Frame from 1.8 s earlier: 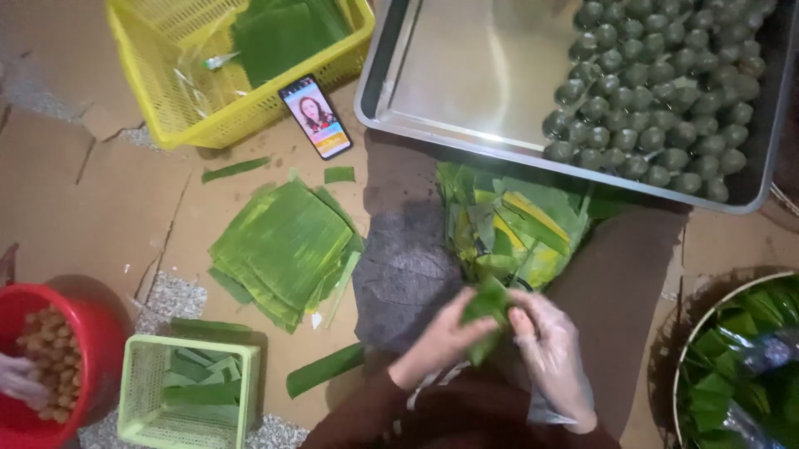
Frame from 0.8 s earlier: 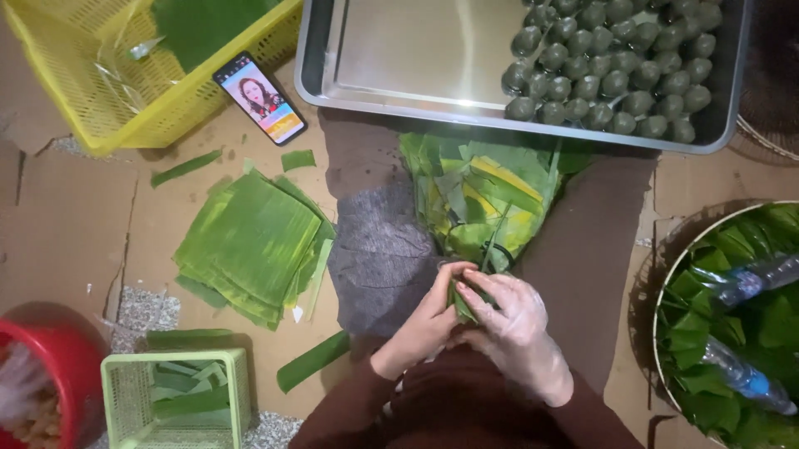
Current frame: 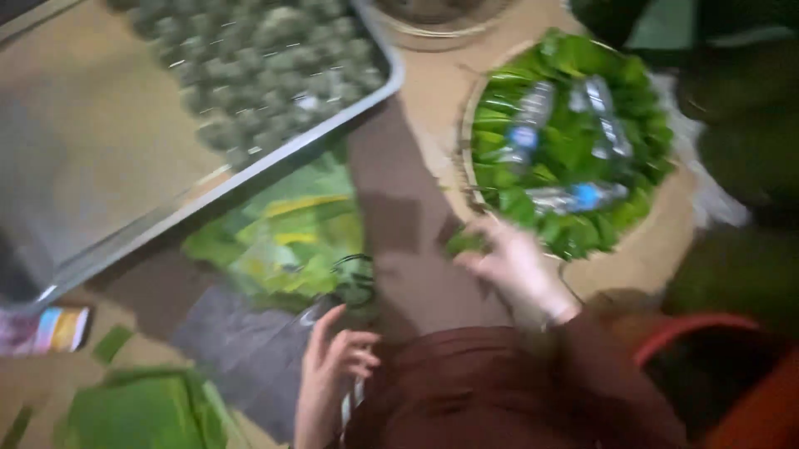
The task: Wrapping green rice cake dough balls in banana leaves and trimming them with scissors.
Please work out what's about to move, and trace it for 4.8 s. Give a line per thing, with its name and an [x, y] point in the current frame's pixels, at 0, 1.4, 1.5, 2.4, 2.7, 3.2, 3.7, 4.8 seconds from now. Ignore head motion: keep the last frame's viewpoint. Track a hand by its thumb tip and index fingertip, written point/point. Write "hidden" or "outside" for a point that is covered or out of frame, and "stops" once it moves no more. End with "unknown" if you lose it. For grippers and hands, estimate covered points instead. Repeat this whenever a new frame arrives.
square banana leaf wrapper: [137, 418] [137, 418] [137, 418] [276, 382] [268, 375] [263, 369] [270, 363] [294, 357]
green banana leaf liner: hidden hidden [325, 219] [257, 360] [280, 349] [281, 343] [282, 346] hidden
left hand: [344, 342]/[340, 310] [232, 392]/[177, 391] [234, 390]/[180, 387] [238, 394]/[235, 380] [266, 361]/[248, 351] [262, 373]/[238, 366] [256, 365]/[250, 358] [281, 354]/[279, 327]
right hand: [464, 264]/[465, 238] [396, 213]/[388, 195] [351, 217]/[351, 210] [306, 359]/[289, 379] [331, 354]/[319, 364] [317, 351]/[308, 359] [316, 303]/[286, 312] [308, 337]/[292, 342]

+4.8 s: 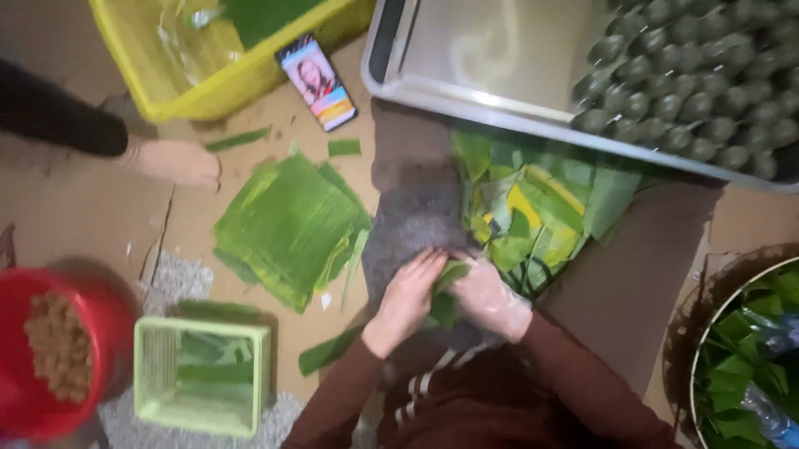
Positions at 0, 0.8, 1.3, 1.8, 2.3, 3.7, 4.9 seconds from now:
square banana leaf wrapper: [446, 289] [456, 201] [453, 201] [476, 203] [485, 215] [507, 296] [509, 324]
green banana leaf liner: hidden [448, 186] [449, 187] [471, 193] [478, 198] hidden hidden
green dough ball: hidden hidden [485, 108] [555, 46] [489, 207] hidden hidden
left hand: [429, 274]/[448, 256] [441, 200]/[449, 192] [446, 198]/[461, 180] [458, 203]/[465, 189] [458, 221]/[462, 202] [484, 298]/[495, 261] [508, 325]/[519, 288]
right hand: [452, 282]/[441, 273] [599, 15]/outside [492, 111]/[490, 99] [572, 42]/[567, 38] [520, 180]/[512, 129] [530, 312]/[542, 283] [513, 299]/[513, 302]

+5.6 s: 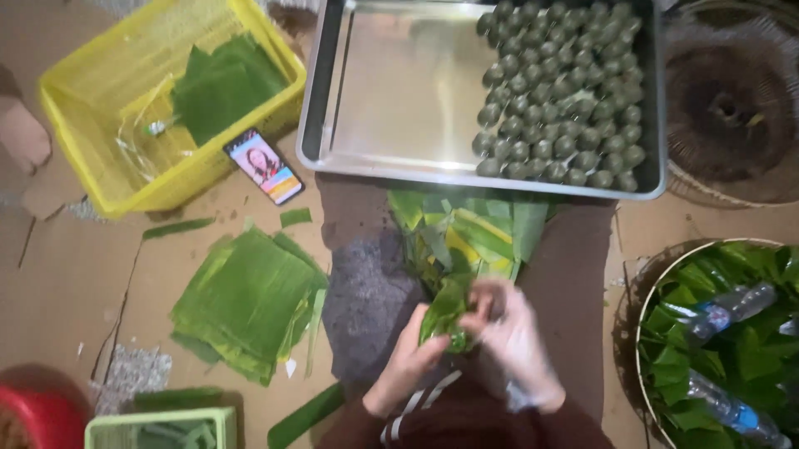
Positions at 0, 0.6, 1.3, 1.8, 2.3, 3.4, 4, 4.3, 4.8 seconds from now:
square banana leaf wrapper: [447, 318] [455, 314] [414, 307] [408, 307] [384, 283] [362, 270] stops
black scissors: hidden hidden [462, 315] [458, 318] [468, 260] stops
left hand: [446, 341]/[449, 323] [453, 334]/[444, 272] [421, 324]/[413, 299] [413, 319]/[414, 299] [386, 293]/[374, 273] [364, 280]/[360, 262] stops
right hand: [457, 331]/[460, 295] [459, 312]/[455, 300] [468, 316]/[472, 298] [456, 342]/[452, 324] [403, 310]/[406, 277] [414, 299]/[422, 288] [419, 299]/[428, 286] [422, 295]/[431, 293] [420, 298]/[429, 299]

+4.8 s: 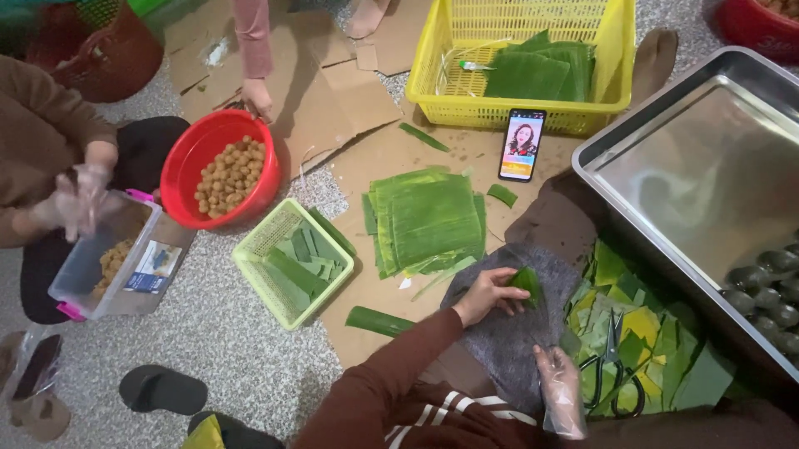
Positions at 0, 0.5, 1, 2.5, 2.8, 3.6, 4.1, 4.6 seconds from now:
square banana leaf wrapper: [526, 286] [526, 284] [524, 283] [533, 286] [642, 367] hidden hidden hidden
left hand: [520, 294]/[527, 284] [520, 292]/[526, 283] [517, 292]/[523, 281] [530, 297]/[532, 271] [628, 373]/[647, 350] outside outside outside
right hand: [537, 353]/[541, 361] [537, 351]/[541, 359] [534, 351]/[543, 358] outside outside outside outside outside

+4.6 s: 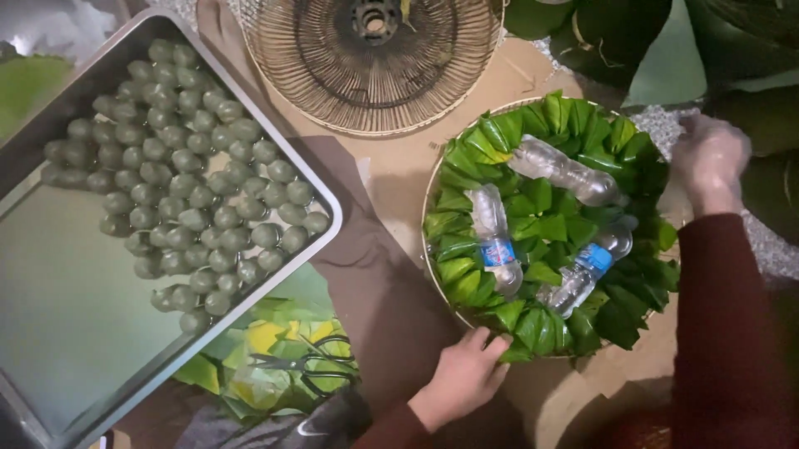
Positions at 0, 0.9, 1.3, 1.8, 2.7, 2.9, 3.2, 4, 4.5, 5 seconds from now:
round wire tray of leaf parcels and bottles: [552, 227] [528, 225] stops
yellow banana leaf piece: hidden hidden hidden hidden hidden hidden [285, 336] [279, 351] outside outside
left hand: [499, 365]/[506, 338] [417, 205]/[413, 182] [422, 205]/[431, 184] [436, 198]/[437, 170] outside outside outside outside outside outside
right hand: [694, 145]/[679, 125] [445, 221]/[450, 211] [441, 227]/[441, 167] [455, 190]/[457, 195] [332, 301]/[336, 298] [291, 347]/[282, 338] [287, 324]/[292, 311] [288, 349]/[276, 338] outside outside

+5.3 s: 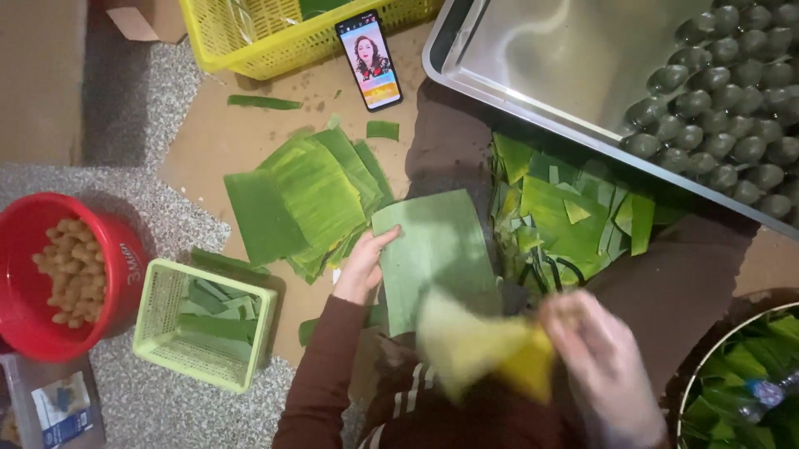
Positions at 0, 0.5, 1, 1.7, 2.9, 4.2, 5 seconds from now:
square banana leaf wrapper: [434, 259] [420, 242] [433, 222] [435, 271] [474, 273] [518, 238] [520, 231]
yellow banana leaf piece: [493, 349] [463, 293] [469, 274] [438, 260] [494, 262] [501, 200] [498, 195]
torn yellow-green leaf piece: hidden hidden [475, 343] [573, 218] stops
green dough ball: hidden hidden hidden hidden hidden [551, 101] [510, 212]
left hand: [398, 230]/[400, 226] [405, 241]/[400, 238] [416, 222]/[410, 218] [406, 236]/[393, 234] [472, 250]/[494, 219] [489, 209]/[502, 196] [492, 229]/[499, 210]
right hand: [544, 316]/[530, 308] [508, 226]/[510, 221] [498, 282]/[494, 276] [463, 269]/[478, 250] [512, 234]/[502, 182] [583, 88]/[579, 69] [594, 178]/[590, 153]

